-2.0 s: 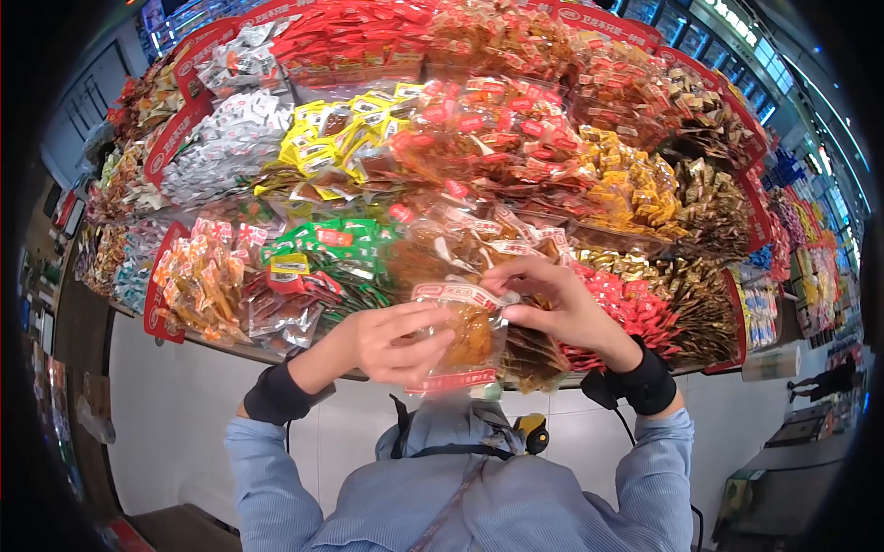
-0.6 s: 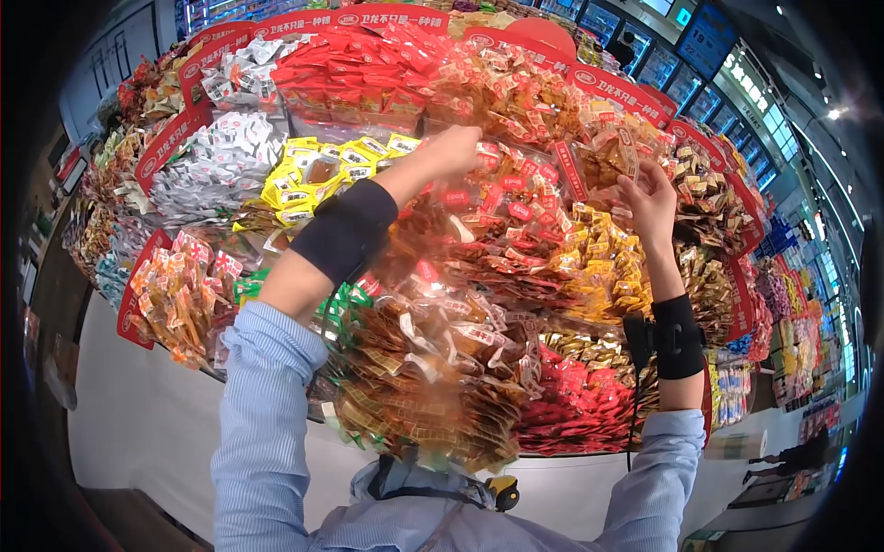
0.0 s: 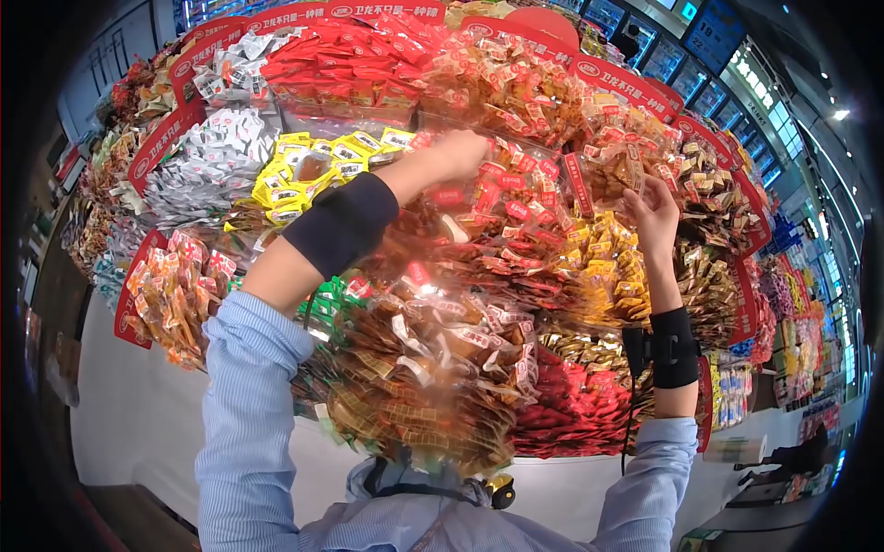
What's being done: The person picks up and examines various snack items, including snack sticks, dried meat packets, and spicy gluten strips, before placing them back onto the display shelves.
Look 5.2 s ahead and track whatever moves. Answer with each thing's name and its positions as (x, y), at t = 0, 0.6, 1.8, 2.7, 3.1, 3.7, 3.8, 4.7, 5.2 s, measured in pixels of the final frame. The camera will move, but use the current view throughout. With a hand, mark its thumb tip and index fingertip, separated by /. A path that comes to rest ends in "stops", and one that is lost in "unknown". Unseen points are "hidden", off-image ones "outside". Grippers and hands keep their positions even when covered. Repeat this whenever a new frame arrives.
clear brown snack packet with red stripe: (605, 175) (607, 183) (589, 200) (675, 227) (678, 282) (670, 282) (669, 283) (586, 351) (535, 335)
left hand: (473, 172)/(476, 163) (505, 221)/(512, 215) (441, 202)/(445, 201) (427, 238)/(433, 220) (405, 230)/(414, 219) (401, 214)/(404, 199) (400, 214)/(402, 200) (471, 340)/(481, 323) (462, 379)/(471, 333)
right hand: (630, 190)/(636, 178) (633, 201)/(640, 186) (615, 214)/(622, 197) (692, 250)/(699, 239) (693, 301)/(701, 291) (685, 304)/(693, 293) (684, 303)/(691, 292) (615, 362)/(627, 340) (558, 352)/(570, 354)

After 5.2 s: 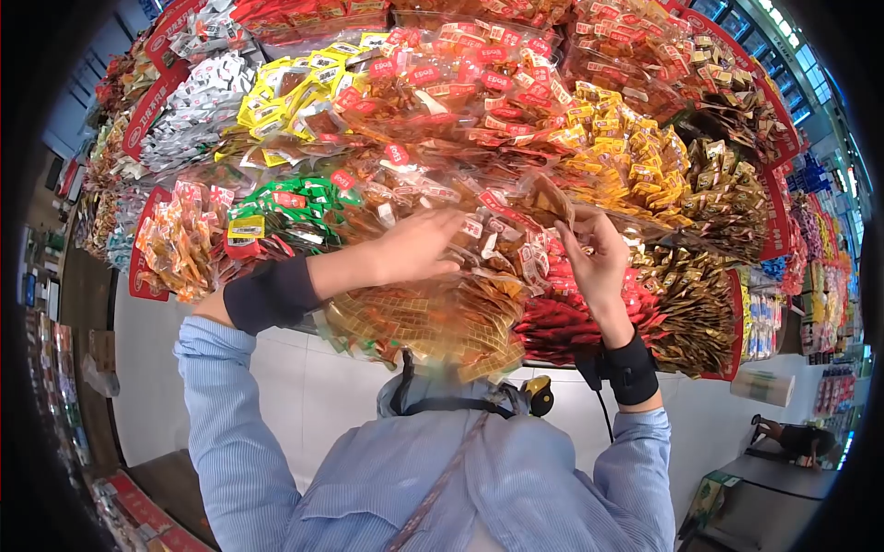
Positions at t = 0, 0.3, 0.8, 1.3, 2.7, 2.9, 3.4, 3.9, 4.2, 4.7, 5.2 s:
clear brown snack packet with red stripe: (529, 206) (487, 199) (459, 203) (451, 218) hidden hidden hidden hidden hidden hidden hidden
clear dried meat packet with red and black labels: hidden hidden hidden hidden hidden hidden hidden (425, 151) (442, 135) (442, 143) (458, 125)
left hand: (454, 265)/(462, 214) (446, 278)/(461, 228) (440, 279)/(454, 226) (437, 281)/(449, 230) (433, 107)/(441, 103) (443, 92)/(435, 88) (443, 102)/(440, 92) (386, 169)/(384, 158) (379, 163)/(379, 156) (394, 167)/(399, 159) (403, 175)/(402, 163)
right hand: (559, 226)/(572, 228) (518, 213)/(535, 212) (485, 218)/(496, 212) (460, 230)/(465, 220) (557, 145)/(560, 136) (558, 145)/(562, 137) (570, 146)/(573, 131) (447, 160)/(443, 146) (459, 137)/(460, 133) (453, 143)/(462, 138) (489, 123)/(490, 130)

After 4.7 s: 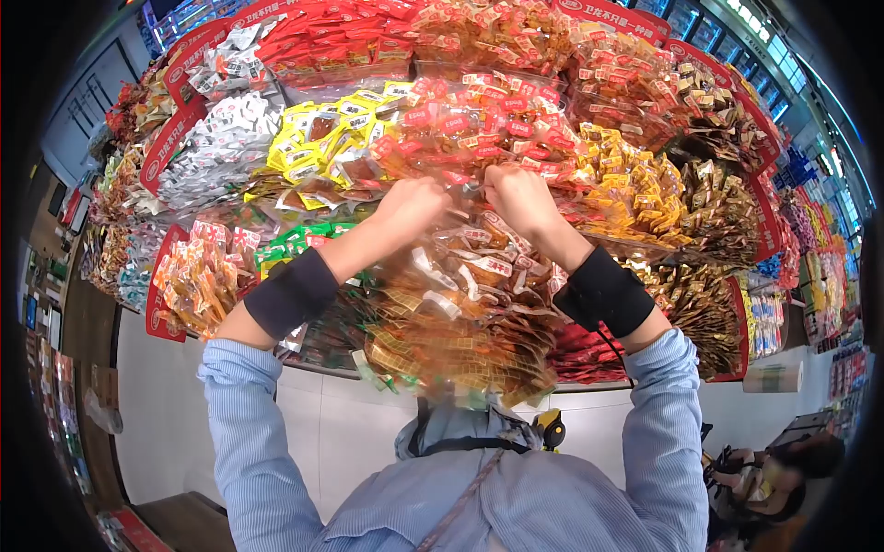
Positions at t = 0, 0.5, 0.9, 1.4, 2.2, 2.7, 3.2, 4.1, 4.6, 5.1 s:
clear dried meat packet with red and black labels: (481, 189) (499, 173) (518, 169) (551, 154) (567, 322) (564, 303) (556, 276) (576, 269) (609, 240) (593, 268)
left hand: (436, 211)/(440, 204) (442, 219)/(441, 208) (441, 212)/(443, 205) (438, 216)/(448, 202) (543, 303)/(542, 293) (540, 263)/(542, 280) (526, 267)/(533, 270) (544, 281)/(547, 275) (565, 259)/(560, 239) (581, 280)/(575, 259)
right hand: (491, 189)/(498, 184) (527, 171)/(527, 177) (545, 172)/(548, 175) (579, 149)/(581, 156) (568, 296)/(569, 292) (580, 299)/(568, 281) (582, 283)/(571, 273) (593, 265)/(582, 259) (628, 249)/(625, 242) (593, 282)/(592, 262)

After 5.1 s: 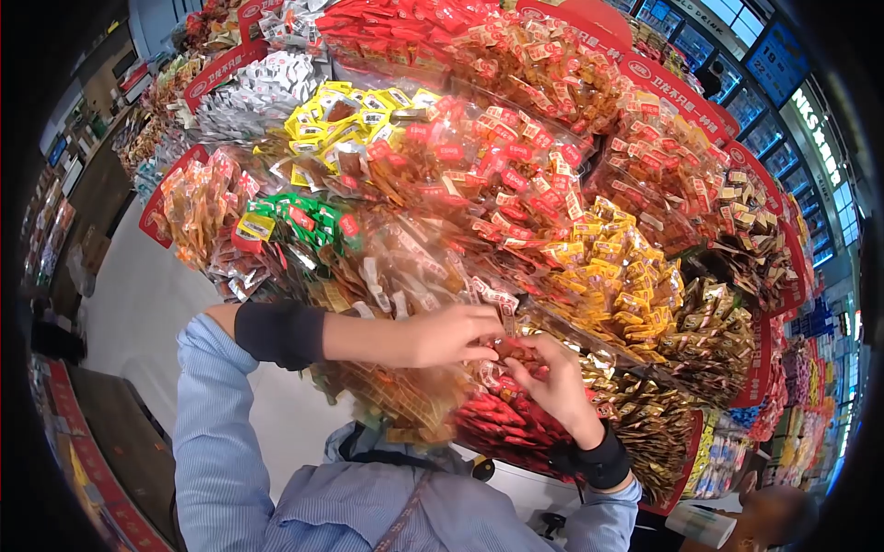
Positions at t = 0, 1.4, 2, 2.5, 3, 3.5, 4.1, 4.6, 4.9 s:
clear dried meat packet with red and black labels: (517, 351) (515, 292) (486, 261) hidden hidden hidden hidden hidden hidden
left hand: (494, 357)/(500, 333) (471, 304)/(489, 281) (461, 307)/(477, 283) (455, 302)/(450, 283) (459, 303)/(455, 281) (461, 308)/(465, 279) (268, 306)/(275, 271) (164, 289)/(168, 264) (172, 256)/(180, 235)
right hand: (514, 364)/(522, 344) (521, 295)/(529, 288) (497, 277)/(497, 265) (491, 264)/(491, 264) (493, 276)/(496, 261) (478, 269)/(481, 263) (391, 263)/(400, 251) (214, 249)/(216, 237) (232, 223)/(229, 210)

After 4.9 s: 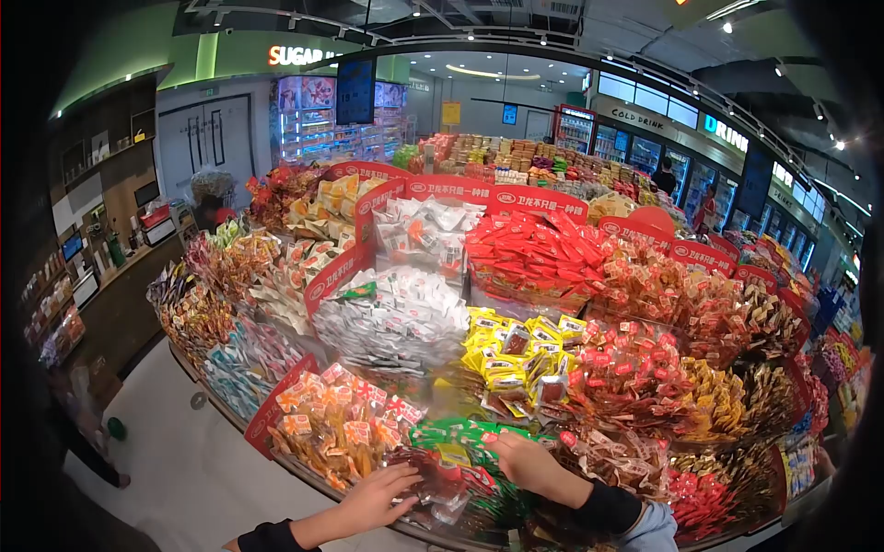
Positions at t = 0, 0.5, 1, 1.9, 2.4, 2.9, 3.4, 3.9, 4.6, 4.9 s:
red spicy gluten strip packet: hidden hidden hidden (538, 211) (498, 203) (471, 244) (476, 257) (478, 267) (563, 180) (551, 178)
left hand: (417, 501)/(419, 478) (404, 426)/(411, 409) (421, 377)/(435, 360) (442, 355)/(455, 346) (453, 268)/(462, 265) (458, 259)/(466, 257) unknown
right hand: (499, 459)/(491, 449) (488, 420)/(483, 409) (549, 279)/(551, 274) (553, 207)/(555, 204) (527, 221)/(521, 217) (485, 275)/(488, 268) (487, 276)/(485, 270) (491, 277)/(492, 270) (582, 181)/(584, 181) (569, 175)/(571, 175)

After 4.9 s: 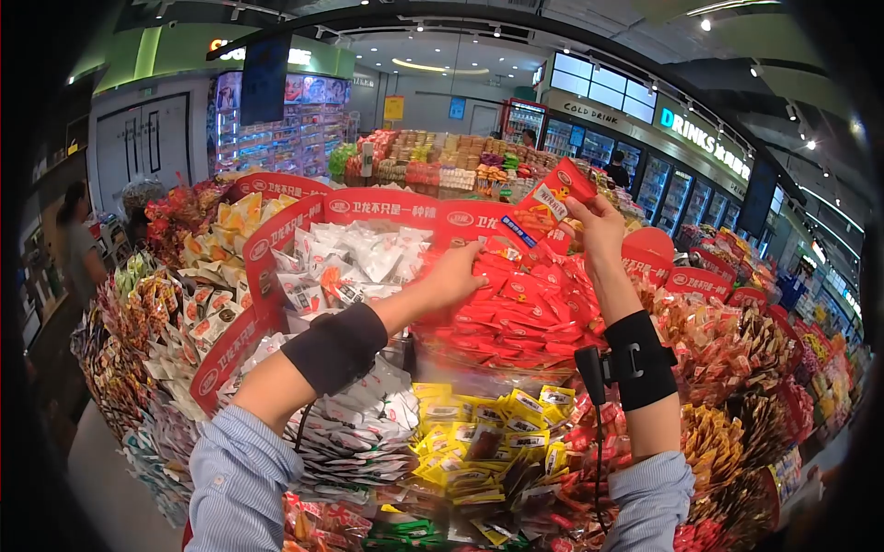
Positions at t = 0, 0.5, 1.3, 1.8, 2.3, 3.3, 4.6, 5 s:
red spicy gluten strip packet: (547, 206) (502, 226) (501, 254) hidden hidden hidden hidden hidden
red spicy gluten strip packet: hidden hidden hidden (537, 261) (520, 241) (598, 250) (513, 271) (540, 269)
left hand: (488, 281)/(482, 250) (486, 301)/(492, 288) (479, 264)/(475, 249) (487, 243)/(477, 244) (505, 229)/(496, 229) (540, 302)/(536, 277) (473, 295)/(480, 266) (480, 320)/(482, 290)
right hand: (570, 198)/(572, 198) (520, 214)/(521, 204) (538, 236)/(535, 228) (575, 294)/(571, 290) (570, 296)/(566, 291) (596, 249)/(602, 235) (521, 279)/(517, 275) (564, 283)/(560, 265)

